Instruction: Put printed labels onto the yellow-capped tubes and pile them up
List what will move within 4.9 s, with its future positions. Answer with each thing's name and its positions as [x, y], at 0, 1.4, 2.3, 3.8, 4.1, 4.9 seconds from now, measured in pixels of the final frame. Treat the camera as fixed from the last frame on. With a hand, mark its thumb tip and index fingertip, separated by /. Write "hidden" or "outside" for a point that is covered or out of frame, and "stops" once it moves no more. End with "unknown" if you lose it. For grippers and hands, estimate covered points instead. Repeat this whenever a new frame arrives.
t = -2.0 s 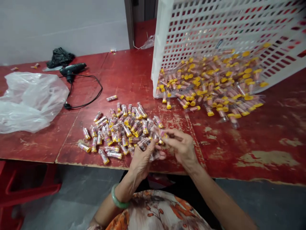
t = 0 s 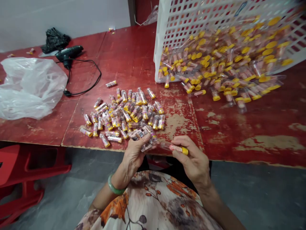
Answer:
stack of printed labels: [142, 136] [145, 139] [145, 143] [130, 133] [136, 133] [137, 136]
yellow-capped tube: [176, 148] [165, 153] [159, 140] hidden hidden hidden
yellow-capped tube: [167, 82] [167, 82] [167, 82] [169, 80] [160, 125] [166, 147]
left hand: [151, 135]/[148, 132] [157, 143]/[153, 137] [160, 147]/[157, 140] [138, 129]/[136, 126] [145, 132]/[140, 125] [146, 136]/[142, 130]
right hand: [175, 149]/[172, 144] [162, 155]/[167, 151] [167, 155]/[166, 146] [169, 81]/[168, 84] [160, 132]/[162, 128] [164, 149]/[163, 142]

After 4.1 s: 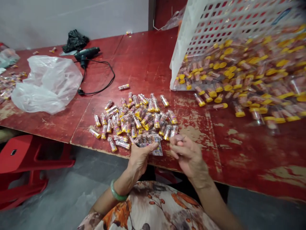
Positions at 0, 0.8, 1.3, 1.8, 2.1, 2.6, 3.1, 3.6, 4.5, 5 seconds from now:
stack of printed labels: [148, 142] [148, 146] [146, 148] [148, 151] [149, 149] [150, 150] [154, 155] [161, 153] [149, 147] [154, 148]
yellow-capped tube: [177, 139] [181, 164] [178, 178] [167, 166] [169, 168] [165, 160] [166, 156] [172, 152] [167, 143] [167, 143]
yellow-capped tube: [199, 100] [199, 100] [199, 100] [199, 100] [199, 100] [199, 100] [199, 100] [199, 100] [184, 102] [179, 159]
left hand: [158, 143]/[152, 134] [158, 148]/[154, 140] [157, 150]/[153, 145] [159, 150]/[157, 146] [161, 151]/[158, 149] [164, 156]/[160, 148] [172, 166]/[166, 155] [178, 159]/[174, 157] [158, 145]/[157, 143] [168, 150]/[161, 141]
right hand: [174, 146]/[177, 142] [178, 165]/[177, 157] [174, 178]/[175, 171] [168, 168]/[172, 164] [164, 166]/[169, 164] [175, 169]/[171, 163] [176, 170]/[172, 166] [182, 166]/[177, 162] [181, 103]/[186, 103] [169, 156]/[177, 152]

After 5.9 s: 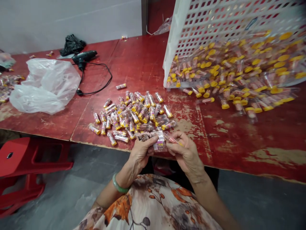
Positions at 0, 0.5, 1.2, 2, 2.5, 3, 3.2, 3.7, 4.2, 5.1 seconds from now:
stack of printed labels: [150, 138] [144, 138] [143, 139] [149, 141] [148, 143] [92, 110] [101, 113] [123, 122] [147, 132] [147, 135]
yellow-capped tube: [174, 139] [176, 159] [169, 154] [162, 145] [162, 144] [139, 141] stops
yellow-capped tube: [187, 91] [187, 91] [187, 91] [187, 91] [187, 91] [187, 91] [187, 91] [185, 91] [175, 134] [175, 151]
left hand: [158, 136]/[152, 138] [153, 133]/[149, 141] [154, 136]/[152, 143] [160, 142]/[156, 146] [163, 143]/[158, 148] [105, 112]/[102, 116] unknown
right hand: [169, 144]/[174, 140] [173, 161]/[175, 155] [166, 156]/[169, 150] [170, 154]/[165, 147] [169, 154]/[165, 151] [176, 148]/[173, 145] [179, 131]/[176, 129] [183, 90]/[185, 93] [170, 139]/[169, 134] [174, 154]/[174, 148]

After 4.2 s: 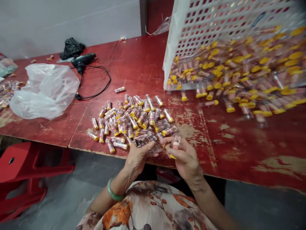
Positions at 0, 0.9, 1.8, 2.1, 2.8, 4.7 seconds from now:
stack of printed labels: [146, 141] [145, 144] [145, 146] [147, 147] [150, 150] [133, 122]
yellow-capped tube: [175, 146] [176, 166] [169, 171] [168, 170] [163, 160] hidden
left hand: [156, 142]/[151, 137] [157, 148]/[152, 139] [156, 149]/[153, 143] [158, 150]/[155, 145] [163, 158]/[159, 150] [140, 123]/[142, 123]
right hand: [170, 150]/[169, 144] [174, 167]/[175, 160] [171, 171]/[170, 165] [167, 170]/[169, 165] [171, 167]/[168, 164] unknown

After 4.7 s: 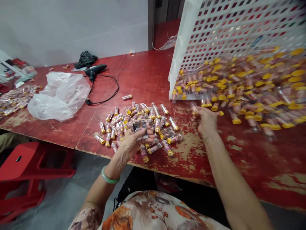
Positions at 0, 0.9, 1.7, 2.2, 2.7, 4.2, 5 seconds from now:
stack of printed labels: [141, 127] [160, 149] [157, 151] [157, 154] [159, 154] [162, 156] hidden
yellow-capped tube: hidden [192, 153] [191, 179] [187, 179] [180, 176] [175, 163] hidden
left hand: [148, 127]/[149, 128] [172, 153]/[166, 144] [168, 152]/[164, 144] [168, 152]/[166, 147] [174, 161]/[168, 154] [178, 167]/[172, 155] unknown

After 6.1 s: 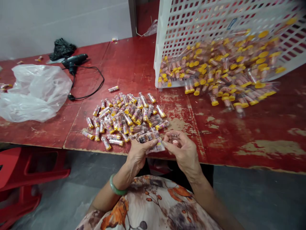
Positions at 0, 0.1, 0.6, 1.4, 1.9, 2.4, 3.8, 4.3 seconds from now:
stack of printed labels: [148, 139] [148, 138] [150, 141] [146, 142] [144, 142] [144, 143] [146, 145] [148, 150]
yellow-capped tube: [174, 140] [175, 148] [176, 165] [162, 160] [171, 163] [167, 163] [163, 159] [158, 148]
left hand: [159, 140]/[154, 132] [157, 139]/[151, 130] [156, 138]/[152, 130] [154, 139]/[154, 137] [154, 140]/[153, 135] [154, 140]/[154, 139] [158, 146]/[155, 140] [160, 150]/[158, 144]
right hand: [165, 142]/[167, 136] [170, 146]/[167, 136] [173, 163]/[173, 158] [169, 163]/[165, 159] [171, 162]/[169, 158] [170, 165]/[168, 161] [160, 158]/[162, 154] [166, 158]/[163, 155]

